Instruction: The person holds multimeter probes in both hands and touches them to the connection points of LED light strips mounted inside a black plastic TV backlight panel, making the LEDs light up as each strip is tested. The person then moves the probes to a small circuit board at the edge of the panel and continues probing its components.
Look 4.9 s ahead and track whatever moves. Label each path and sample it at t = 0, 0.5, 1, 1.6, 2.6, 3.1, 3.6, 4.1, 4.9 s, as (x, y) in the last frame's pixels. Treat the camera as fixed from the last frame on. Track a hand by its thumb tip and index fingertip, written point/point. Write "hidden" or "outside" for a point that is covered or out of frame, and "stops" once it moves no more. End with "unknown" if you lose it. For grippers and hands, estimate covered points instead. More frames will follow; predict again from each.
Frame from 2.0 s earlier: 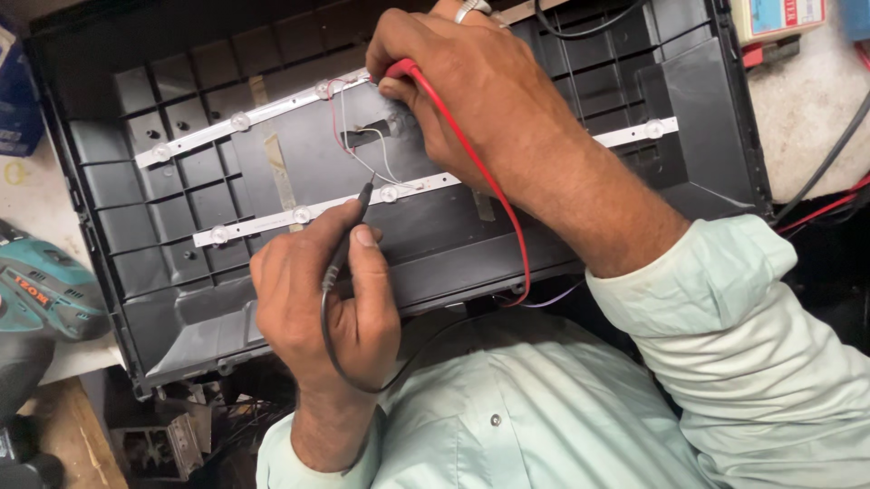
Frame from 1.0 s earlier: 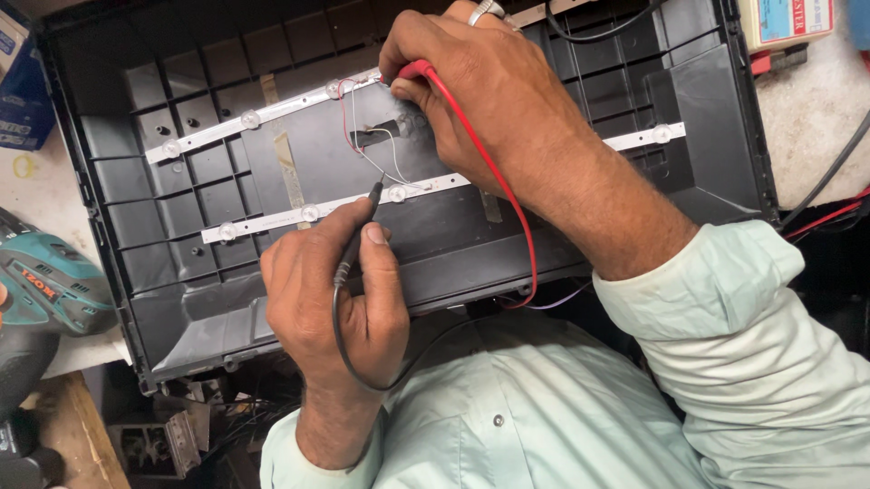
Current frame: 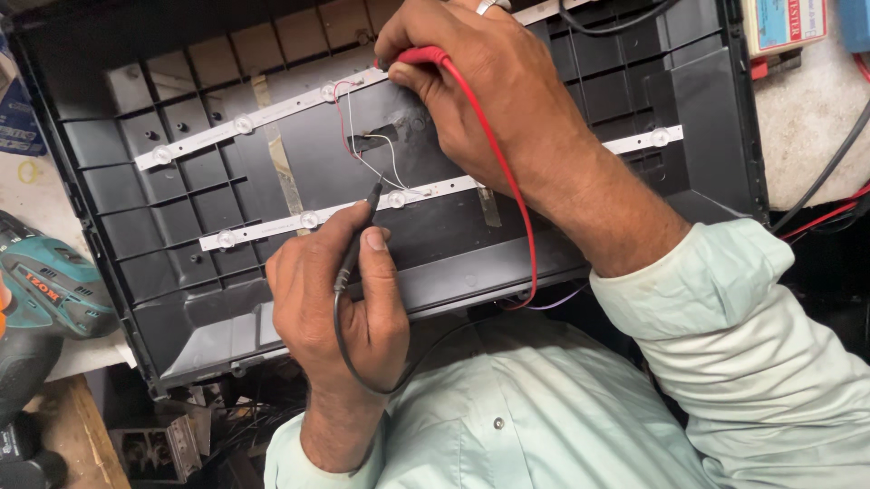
red test probe: (419, 56) (456, 18) (436, 34) (425, 36) (416, 42) (422, 29) (421, 35) (421, 37) (465, 50)
black test probe: (360, 230) (382, 236) (381, 225) (352, 123) (364, 117) (357, 106) (361, 108) (362, 108) (386, 242)
left hand: (374, 233)/(362, 207) (399, 242)/(386, 212) (396, 230)/(384, 202) (370, 131)/(360, 106) (380, 133)/(371, 98) (372, 122)/(361, 89) (377, 125)/(366, 89) (377, 121)/(362, 88) (394, 251)/(392, 218)
right hand: (401, 72)/(401, 56) (423, 36)/(435, 29) (406, 54)/(415, 39) (399, 56)/(411, 43) (399, 60)/(411, 46) (394, 50)/(411, 38) (394, 57)/(408, 44) (400, 58)/(406, 40) (433, 74)/(436, 58)

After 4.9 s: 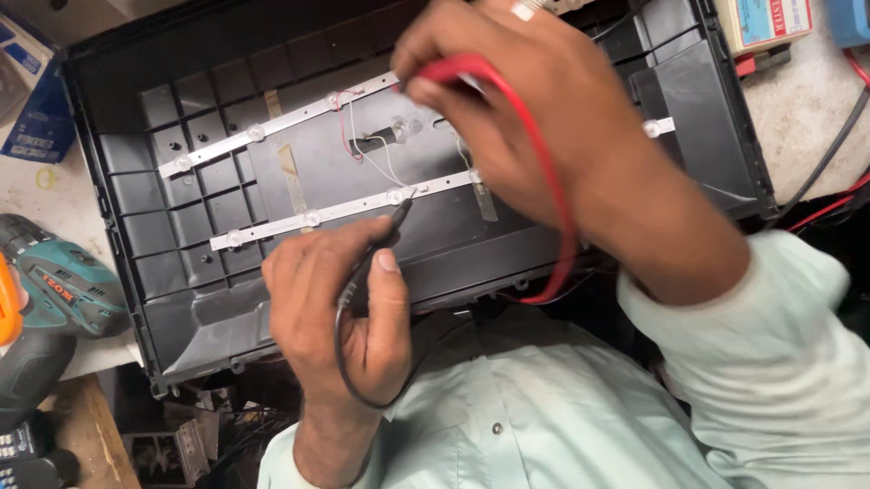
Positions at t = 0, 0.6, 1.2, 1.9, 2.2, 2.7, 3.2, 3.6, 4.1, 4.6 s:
red test probe: (446, 69) (506, 212) (506, 211) (504, 210) (507, 207) (503, 209) (503, 207) stops
black test probe: (378, 244) (390, 258) (397, 250) (405, 240) (342, 181) (347, 115) (346, 114) (344, 115) (343, 172) (370, 240)
left hand: (385, 253)/(384, 222) (393, 262)/(395, 236) (402, 257)/(400, 228) (412, 247)/(411, 217) (350, 194)/(344, 158) (359, 125)/(351, 96) (357, 122)/(346, 94) (357, 126)/(345, 102) (356, 185)/(347, 150) (377, 258)/(369, 225)
right hand: (418, 91)/(420, 77) (476, 216)/(472, 189) (473, 215)/(468, 191) (474, 211)/(470, 188) (477, 211)/(473, 188) (477, 212)/(473, 190) (480, 208)/(473, 187) (477, 205)/(473, 183) stops

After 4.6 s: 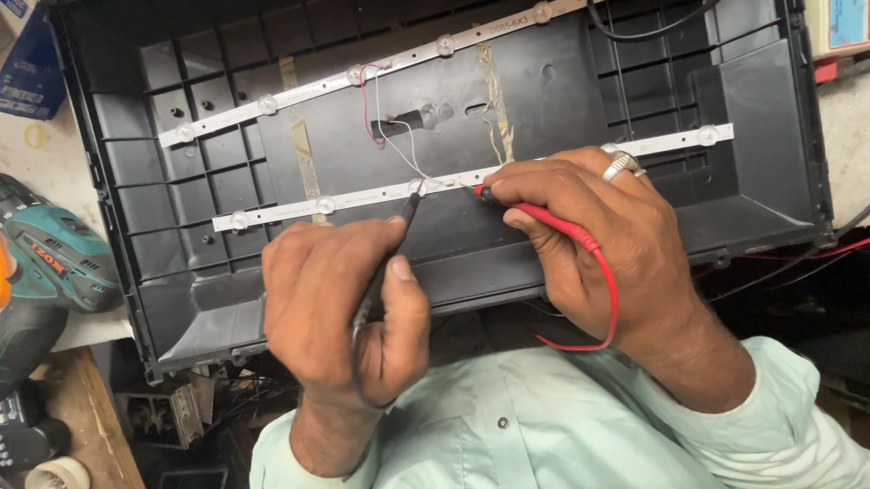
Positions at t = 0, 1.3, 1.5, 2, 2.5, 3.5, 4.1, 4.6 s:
black test probe: (391, 247) (408, 249) (406, 249) (409, 250) (407, 252) (396, 239) stops
left hand: (396, 266)/(392, 232) (419, 256)/(416, 226) (417, 258)/(415, 228) (415, 260)/(417, 230) (416, 264)/(415, 233) (409, 252)/(404, 217) stops

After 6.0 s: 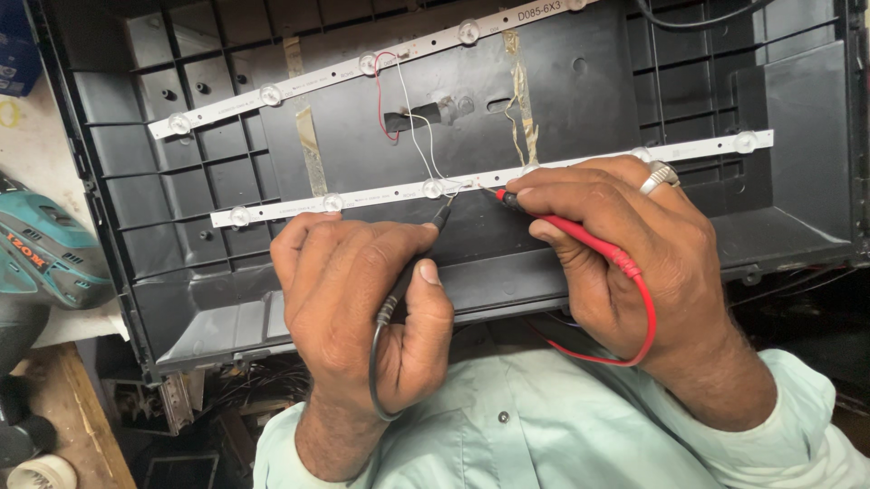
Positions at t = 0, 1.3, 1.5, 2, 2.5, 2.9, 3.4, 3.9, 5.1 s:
black test probe: (420, 253) (446, 244) (449, 243) (448, 243) (370, 113) (393, 93) (394, 96) (396, 90) (355, 89)
left hand: (425, 269)/(426, 237) (450, 258)/(451, 223) (451, 259)/(456, 224) (453, 258)/(457, 224) (380, 142)/(374, 106) (409, 112)/(400, 74) (406, 114)/(400, 81) (407, 110)/(398, 77) (364, 99)/(358, 78)

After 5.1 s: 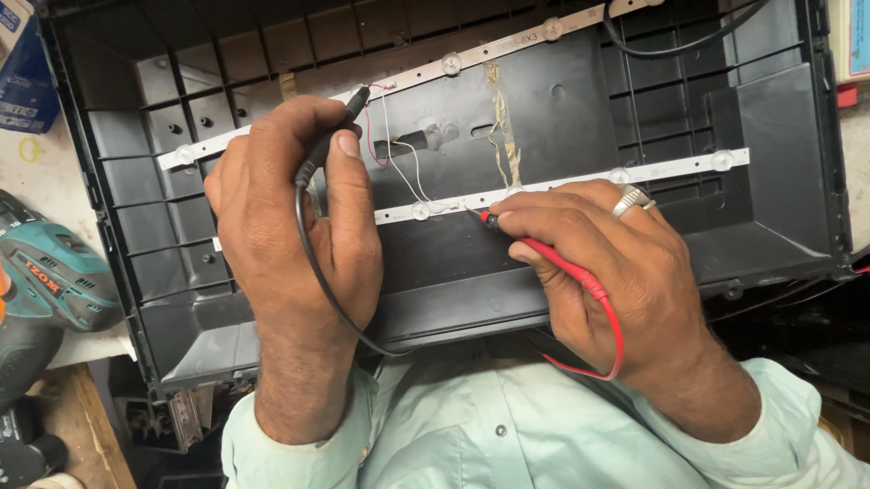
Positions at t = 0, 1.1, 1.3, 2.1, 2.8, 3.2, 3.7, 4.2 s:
black test probe: (334, 130) (345, 140) (354, 142) (350, 191) (337, 202) (349, 222) (354, 219) (334, 201)
left hand: (343, 139)/(337, 121) (345, 150)/(344, 126) (354, 153)/(352, 127) (355, 192)/(360, 190) (338, 201)/(348, 197) (350, 226)/(354, 218) (359, 226)/(364, 219) (337, 204)/(340, 202)

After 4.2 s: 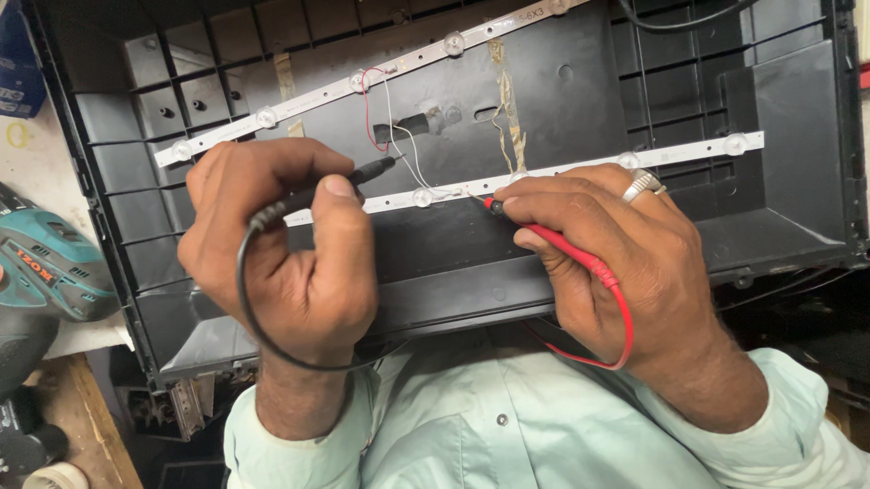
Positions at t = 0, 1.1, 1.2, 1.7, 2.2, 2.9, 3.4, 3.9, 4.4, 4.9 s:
black test probe: (333, 186) (397, 211) (387, 209) (412, 208) (417, 208) (358, 113) (370, 114) (371, 118) (373, 117) (373, 107)
left hand: (336, 190)/(339, 187) (400, 213)/(402, 205) (394, 212)/(397, 202) (416, 213)/(419, 202) (420, 212)/(426, 197) (370, 125)/(364, 107) (378, 130)/(372, 102) (378, 133)/(374, 108) (387, 125)/(377, 110) (380, 124)/(373, 96)

